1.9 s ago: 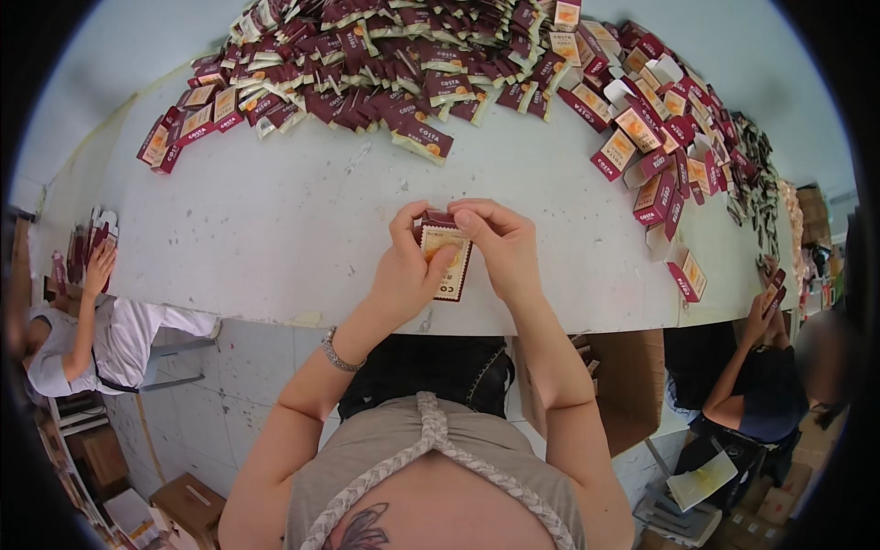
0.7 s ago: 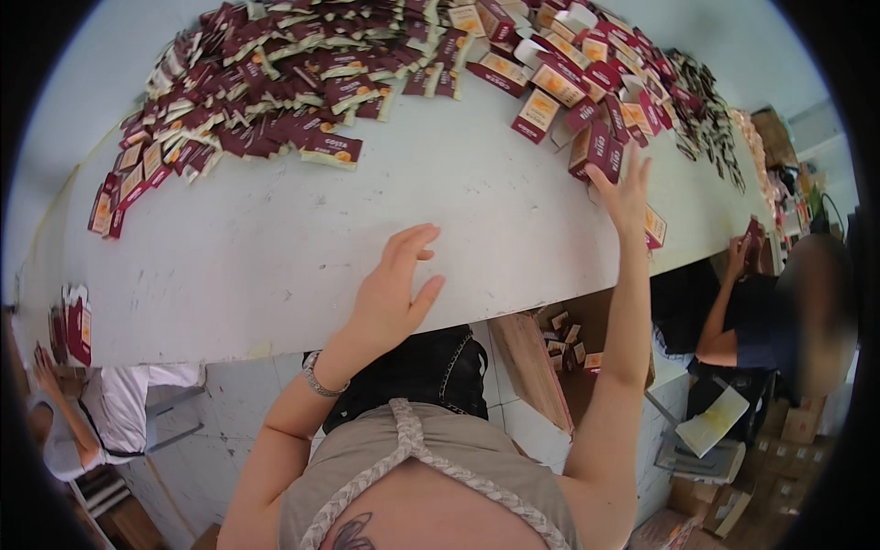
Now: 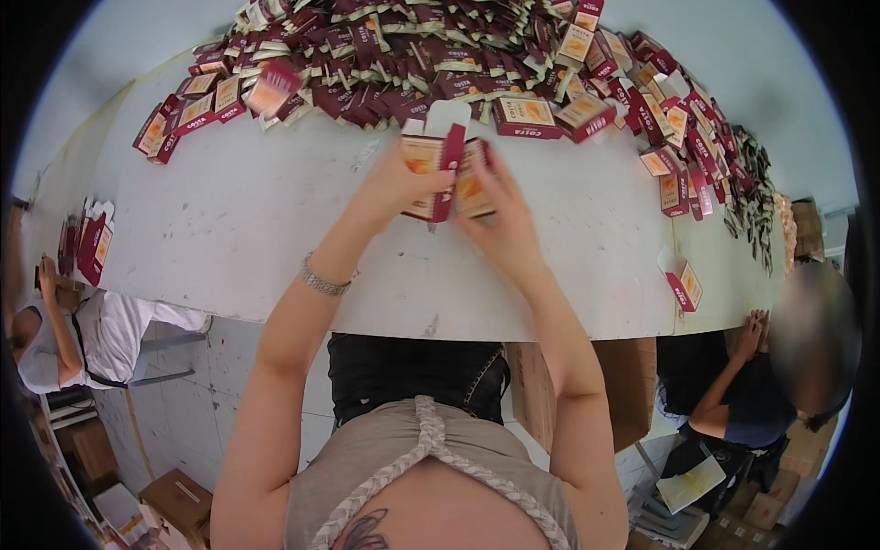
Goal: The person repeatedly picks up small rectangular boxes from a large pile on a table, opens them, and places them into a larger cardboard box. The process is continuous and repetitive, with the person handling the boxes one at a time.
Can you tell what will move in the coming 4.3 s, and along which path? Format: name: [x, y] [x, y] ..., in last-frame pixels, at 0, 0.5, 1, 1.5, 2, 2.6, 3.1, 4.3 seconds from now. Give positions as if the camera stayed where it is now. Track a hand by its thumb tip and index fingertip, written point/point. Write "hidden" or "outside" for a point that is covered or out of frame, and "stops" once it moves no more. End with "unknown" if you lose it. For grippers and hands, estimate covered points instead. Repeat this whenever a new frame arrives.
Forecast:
maroon Costa box: [430, 173] [311, 209] [363, 212] [396, 225] [405, 228] [409, 254] [414, 264] [413, 285]
bunch of maroon Costa sachets: hidden [427, 126] [451, 148] [445, 190] [413, 205] hidden hidden hidden
left hand: [446, 174]/[425, 144] [330, 225]/[302, 176] [366, 235]/[345, 181] [398, 242]/[393, 176] [414, 249]/[397, 181] [426, 270]/[407, 197] [414, 244]/[401, 217] [416, 261]/[405, 236]
right hand: [467, 215]/[490, 154] [417, 151]/[429, 131] [456, 171]/[456, 134] [468, 202]/[461, 176] [429, 209]/[422, 186] [427, 233]/[422, 229] [424, 241]/[425, 221] [431, 260]/[422, 237]

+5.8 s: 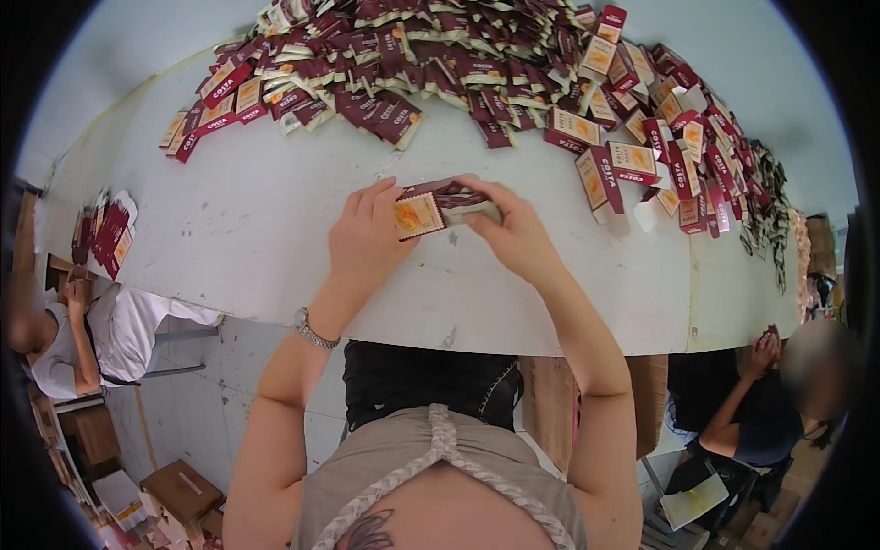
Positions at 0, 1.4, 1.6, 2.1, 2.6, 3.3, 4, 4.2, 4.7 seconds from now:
maroon Costa box: [418, 213] [467, 277] [471, 284] [475, 289] hidden hidden hidden hidden hidden
maroon Costa box: hidden hidden hidden [308, 157] [310, 149] [434, 236] [464, 264] [464, 266] [468, 277]
bunch of maroon Costa sachets: hidden hidden hidden hidden hidden [546, 153] [498, 218] [493, 215] hidden
left hand: [414, 227]/[396, 187] [453, 253]/[445, 223] [463, 261]/[454, 232] [467, 275]/[450, 231] [332, 181]/[304, 143] [441, 246]/[435, 204] [467, 269]/[457, 224] [470, 269]/[458, 227] [469, 260]/[456, 209]
right hand: [470, 210]/[461, 180] [474, 252]/[479, 225] [480, 241]/[480, 225] [481, 253]/[475, 238] [545, 251]/[545, 226] [560, 170]/[560, 127] [507, 222]/[499, 197] [497, 229]/[486, 203] [486, 245]/[484, 221]

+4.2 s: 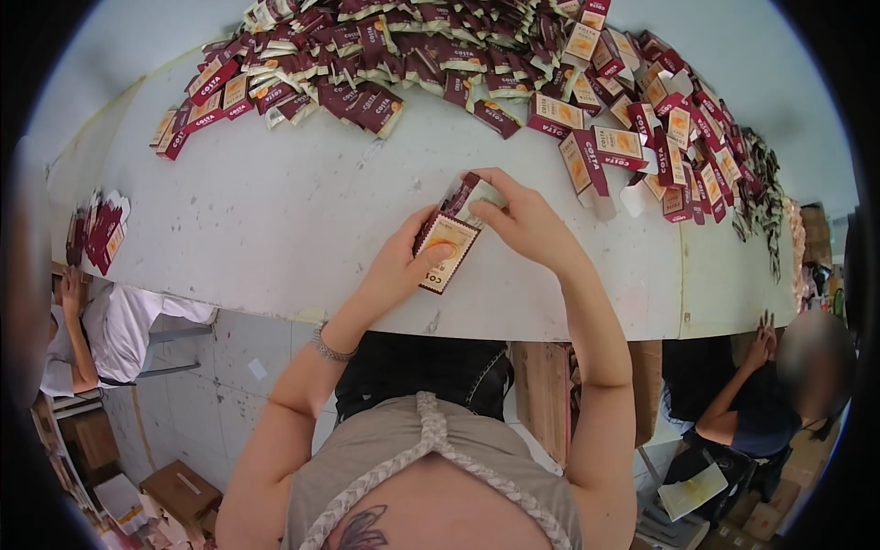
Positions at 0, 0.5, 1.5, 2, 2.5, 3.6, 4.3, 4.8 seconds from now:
maroon Costa box: [444, 250] [447, 259] [452, 296] hidden hidden hidden hidden hidden
maroon Costa box: hidden [201, 159] [201, 159] [312, 175] [374, 197] [411, 202] [426, 227] [429, 255]
bunch of maroon Costa sachets: [498, 118] [498, 118] [498, 118] [495, 113] [468, 51] [453, 156] [447, 173] [429, 212]
left hand: [453, 254]/[441, 213] [451, 245]/[437, 194] [458, 273]/[450, 243] [321, 187]/[287, 163] [390, 223]/[367, 179] [444, 214]/[401, 173] [459, 244]/[419, 181] [455, 253]/[428, 190]
right hand: [479, 213]/[467, 188] [467, 230]/[464, 205] [473, 281]/[463, 252] [499, 113]/[515, 109] [441, 69]/[456, 75] [458, 166]/[467, 153] [455, 172]/[477, 166] [445, 231]/[452, 218]

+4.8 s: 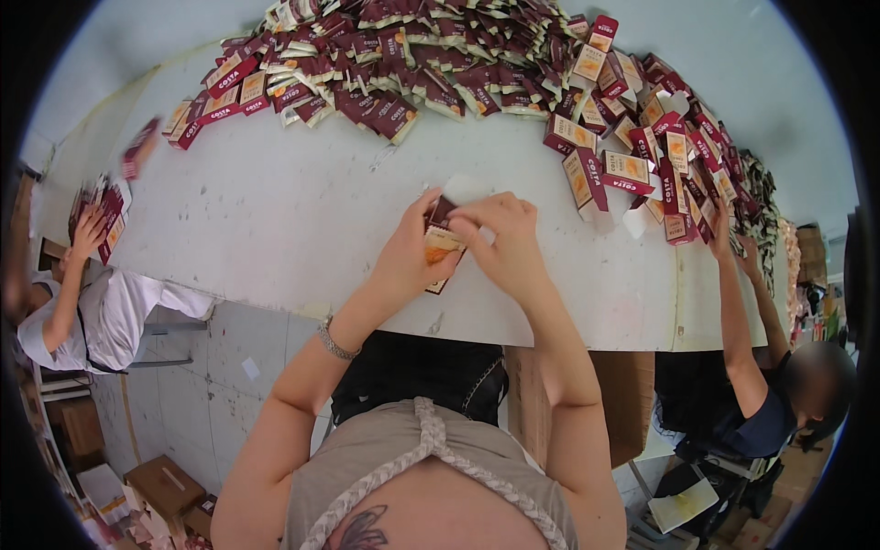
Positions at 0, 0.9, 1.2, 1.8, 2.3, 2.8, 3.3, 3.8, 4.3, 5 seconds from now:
maroon Costa box: [441, 253] [439, 268] [441, 283] hidden hidden hidden hidden hidden hidden hidden
maroon Costa box: [140, 147] [140, 147] [140, 147] [328, 179] [390, 210] [431, 231] [425, 245] [438, 256] [443, 268] hidden
maroon Costa box: hidden hidden hidden hidden hidden hidden hidden hidden [265, 165] [363, 183]
bunch of maroon Costa sachets: [390, 117] [390, 117] [390, 117] [375, 118] [454, 150] [468, 203] hidden hidden hidden hidden
left hand: [460, 258]/[438, 196] [447, 261]/[418, 215] [446, 274]/[442, 239] [325, 195]/[326, 160] [418, 217]/[400, 170] [449, 246]/[437, 189] [437, 238]/[423, 197] [441, 241]/[428, 215] [444, 256]/[434, 219] [366, 206]/[353, 167]
right hand: [453, 236]/[459, 223] [457, 230]/[449, 218] [463, 272]/[454, 250] [403, 123]/[375, 108] [452, 172]/[458, 133] [467, 202]/[468, 183] [448, 223]/[452, 203] [456, 217]/[450, 214] [467, 240]/[452, 225] [478, 126]/[493, 93]

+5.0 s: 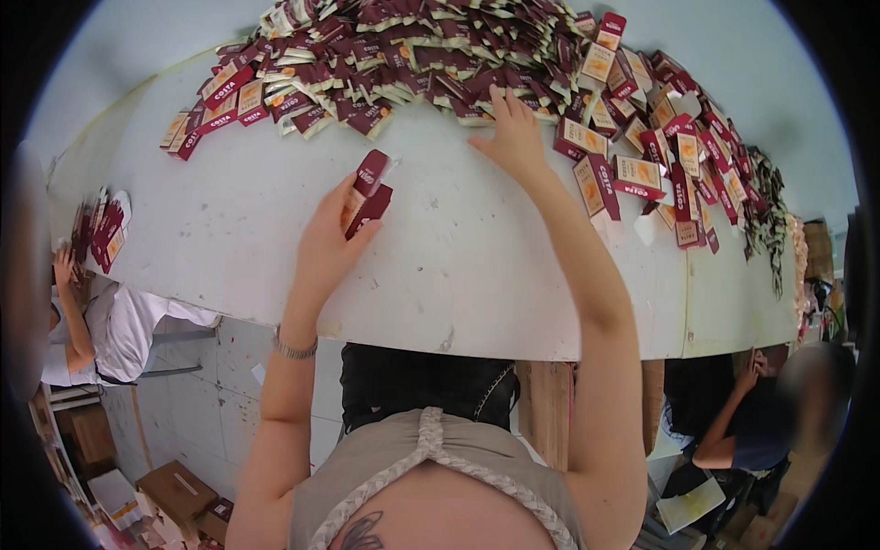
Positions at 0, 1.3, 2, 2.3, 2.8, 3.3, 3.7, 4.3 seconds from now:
maroon Costa box: [364, 202] [445, 279] [454, 298] [456, 295] [580, 399] hidden hidden hidden
maroon Costa box: [597, 187] [597, 187] [597, 187] [597, 187] [597, 187] [425, 220] [400, 234] [449, 264]
left hand: [370, 223]/[353, 182] [450, 272]/[443, 223] [451, 269]/[445, 241] [450, 275]/[434, 240] [463, 290]/[456, 245] [434, 252]/[425, 203] [417, 241]/[390, 204] [467, 270]/[443, 206]
right hand: [481, 132]/[496, 97] [473, 247]/[473, 223] [473, 249]/[468, 246] [468, 245]/[459, 237] [566, 348]/[558, 323] [462, 179]/[459, 155] [482, 144]/[480, 112] [455, 237]/[461, 222]

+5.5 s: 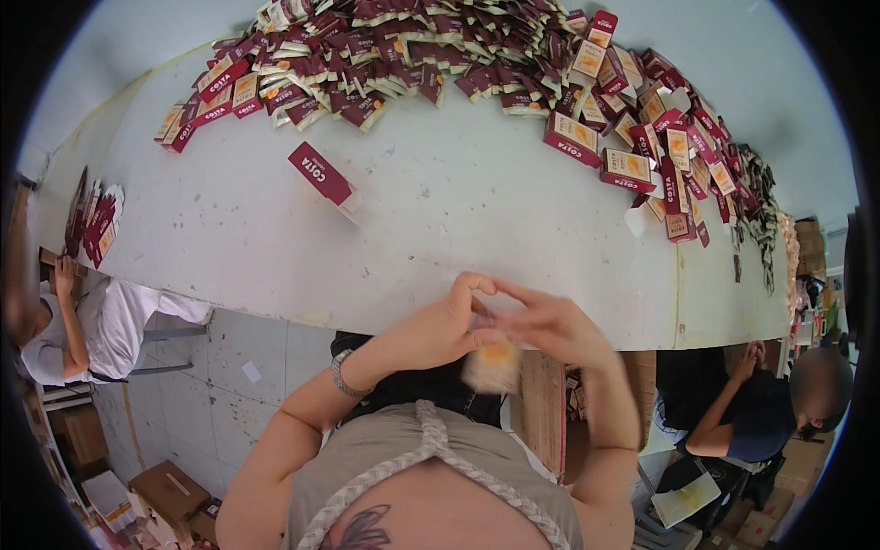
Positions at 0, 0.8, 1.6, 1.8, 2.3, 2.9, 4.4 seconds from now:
maroon Costa box: [320, 175] [362, 204] [448, 245] [440, 266] [453, 292] [450, 311] hidden
maroon Costa box: hidden hidden [218, 163] [218, 163] [218, 163] [218, 163] [428, 255]
bunch of maroon Costa sachets: hidden [461, 97] [482, 215] hidden hidden hidden hidden
left hand: [481, 323]/[477, 278] [371, 226]/[358, 174] [460, 281]/[438, 209] [455, 281]/[435, 203] [464, 278]/[444, 244] [453, 305]/[443, 251] [415, 268]/[410, 220]
right hand: [523, 336]/[507, 318] [477, 111]/[476, 98] [479, 223]/[484, 201] [462, 242]/[462, 232] [474, 243]/[471, 231] [478, 297]/[466, 276] [497, 245]/[501, 208]

